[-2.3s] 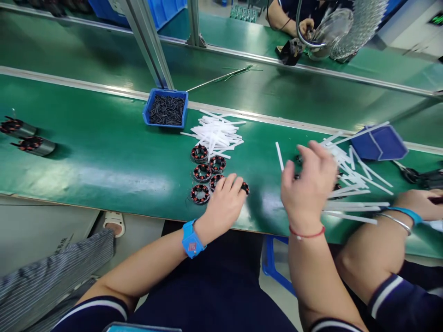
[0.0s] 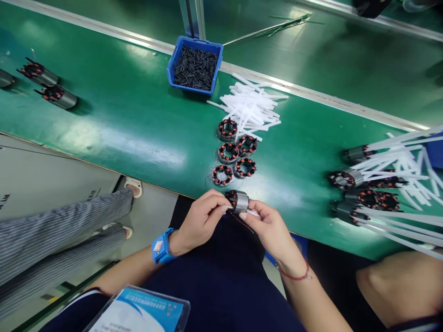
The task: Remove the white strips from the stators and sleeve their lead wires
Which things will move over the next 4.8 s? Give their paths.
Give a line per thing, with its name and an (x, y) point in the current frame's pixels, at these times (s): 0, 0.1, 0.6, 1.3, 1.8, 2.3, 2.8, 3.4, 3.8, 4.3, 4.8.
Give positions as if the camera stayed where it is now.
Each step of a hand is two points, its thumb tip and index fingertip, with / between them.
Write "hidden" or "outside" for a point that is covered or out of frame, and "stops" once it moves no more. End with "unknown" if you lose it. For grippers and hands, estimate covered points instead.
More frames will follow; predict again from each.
copper-wound stator: (237, 202) (237, 202) (237, 203) (233, 201) (234, 199) (235, 200) (239, 197) (237, 205) (230, 209) (231, 211) (223, 207)
white strip: (252, 213) (252, 214) (245, 215) (261, 223) (265, 219) (269, 214) (256, 207) hidden hidden hidden hidden
white strip: hidden hidden hidden hidden (274, 124) (281, 98) (261, 200) (250, 207) (244, 211) (240, 216) (247, 224)
left hand: (225, 206)/(230, 209) (224, 207)/(229, 210) (236, 212)/(236, 209) (234, 211)/(232, 210) (231, 210)/(231, 210) (229, 207)/(231, 207) (228, 205)/(231, 202) (224, 208)/(229, 203) (222, 211)/(228, 215) (229, 215)/(226, 215) (224, 217)/(222, 214)
right hand: (241, 213)/(238, 210) (240, 215)/(238, 212) (245, 217)/(234, 210) (257, 114)/(247, 110) (272, 123)/(265, 116) (281, 111)/(278, 113) (274, 208)/(263, 205) (245, 211)/(240, 215) (238, 210)/(234, 208) (240, 218)/(229, 210) (256, 196)/(249, 183)

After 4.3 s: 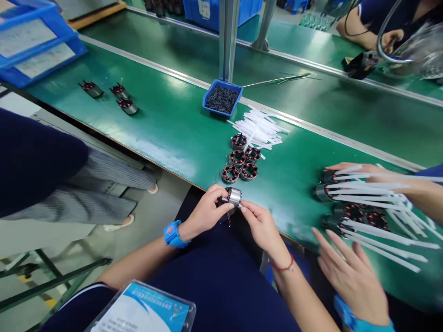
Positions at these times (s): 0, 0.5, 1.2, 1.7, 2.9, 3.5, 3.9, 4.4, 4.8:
copper-wound stator: (234, 196) (228, 195) (214, 163) (239, 173) (248, 180) (245, 176) (242, 177) (239, 175) (238, 178)
white strip: (240, 206) (246, 212) (230, 176) (259, 187) hidden hidden hidden hidden hidden
white strip: hidden hidden (240, 151) (264, 171) (261, 185) (256, 188) (249, 186) (260, 186) (259, 187)
white strip: hidden hidden hidden hidden (258, 143) (258, 143) (258, 143) (254, 143) (262, 166)
left hand: (232, 203)/(229, 203) (227, 203)/(226, 202) (209, 170)/(211, 168) (235, 177)/(237, 177) (240, 178)/(243, 184) (239, 178)/(240, 177) (241, 183)/(237, 181) (236, 178)/(233, 183) (234, 182)/(233, 183)
right hand: (241, 206)/(232, 200) (256, 191)/(251, 182) (238, 155)/(238, 145) (273, 176)/(266, 175) (252, 182)/(251, 189) (247, 186)/(246, 190) (254, 186)/(246, 181) (260, 149)/(260, 151) (267, 172)/(263, 171)

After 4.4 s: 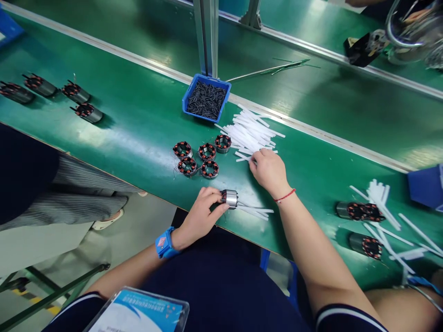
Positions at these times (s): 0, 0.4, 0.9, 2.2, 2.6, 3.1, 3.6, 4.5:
white strip: (245, 157) (255, 189) (246, 204) (243, 212) (242, 210) (243, 212) (249, 207) hidden
white strip: hidden (255, 157) (255, 157) (255, 157) (255, 157) (255, 157) (255, 157) (250, 202)
left hand: (226, 203)/(224, 208) (225, 207)/(224, 207) (220, 209)/(225, 205) (221, 208)/(225, 213) (222, 207)/(224, 209) (231, 210)/(229, 207) (224, 206)/(226, 201) (225, 206)/(225, 199)
right hand: (252, 161)/(253, 162) (261, 193)/(256, 189) (244, 205)/(239, 203) (234, 213)/(237, 216) (233, 213)/(236, 214) (247, 216)/(236, 210) (259, 172)/(256, 166) (260, 211)/(253, 210)

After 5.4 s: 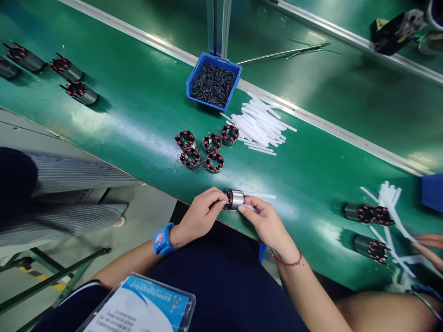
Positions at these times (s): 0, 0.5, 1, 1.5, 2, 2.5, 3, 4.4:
copper-wound stator: (235, 199) (234, 197) (235, 189) (234, 192) (233, 192) (235, 194) (234, 198) (255, 211)
white strip: (249, 207) (242, 207) (261, 208) (262, 210) hidden hidden hidden hidden
white strip: (262, 150) (262, 150) (262, 150) (253, 148) (259, 191) (247, 198) (248, 203) hidden
left hand: (223, 200)/(228, 206) (232, 206)/(231, 203) (231, 198)/(233, 197) (231, 199)/(229, 201) (229, 200)/(228, 199) (227, 202)/(230, 195) (225, 200)/(229, 203) (250, 207)/(255, 209)
right hand: (239, 206)/(237, 208) (242, 208)/(237, 209) (265, 159)/(260, 156) (265, 145)/(263, 145) (278, 198)/(266, 196) (254, 200)/(247, 200) (241, 201)/(239, 205) (251, 222)/(260, 201)

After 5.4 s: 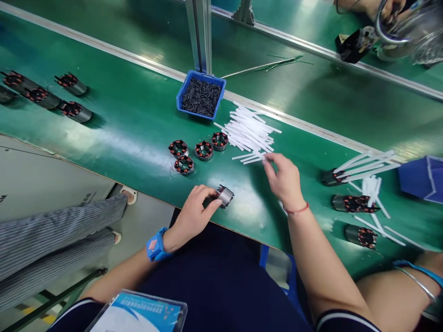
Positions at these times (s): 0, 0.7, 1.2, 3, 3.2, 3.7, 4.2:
white strip: (260, 155) (243, 201) (238, 202) hidden (240, 216) (246, 213) (243, 214)
white strip: hidden (256, 160) (256, 160) (256, 160) (256, 160) (255, 166) (247, 205)
left hand: (220, 200)/(220, 199) (225, 206)/(226, 200) (217, 205)/(225, 204) (225, 209)/(223, 207) (224, 210)/(222, 207) (224, 208)/(226, 206) (220, 206)/(219, 203)
right hand: (262, 165)/(258, 162) (249, 204)/(243, 204) (237, 202)/(235, 211) unknown

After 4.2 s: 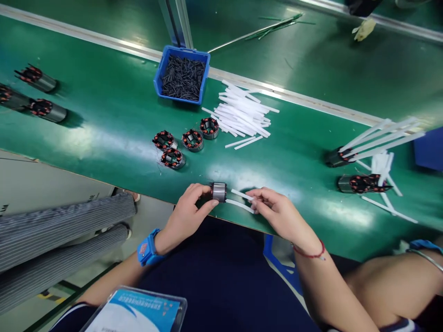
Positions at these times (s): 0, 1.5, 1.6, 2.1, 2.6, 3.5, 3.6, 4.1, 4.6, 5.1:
white strip: (243, 196) (223, 206) (225, 207) (231, 210) hidden hidden hidden hidden hidden hidden
white strip: (248, 143) (248, 143) (248, 143) (248, 143) (242, 156) (224, 196) (224, 198) (226, 202) (222, 200) (228, 206)
left hand: (214, 199)/(213, 196) (215, 206)/(210, 202) (216, 206)/(212, 203) (216, 206)/(210, 205) (212, 202)/(211, 201) (205, 205)/(212, 199) (202, 204)/(212, 202) (202, 200)/(209, 203) (211, 203)/(209, 200) (212, 206)/(208, 205)
right hand: (254, 200)/(245, 196) (222, 208)/(220, 212) (226, 208)/(222, 211) (241, 199)/(239, 195) (247, 158)/(247, 159) (226, 196)/(225, 206) (226, 198)/(225, 208) (217, 202)/(213, 200) (222, 202)/(216, 200) (237, 208)/(224, 201)

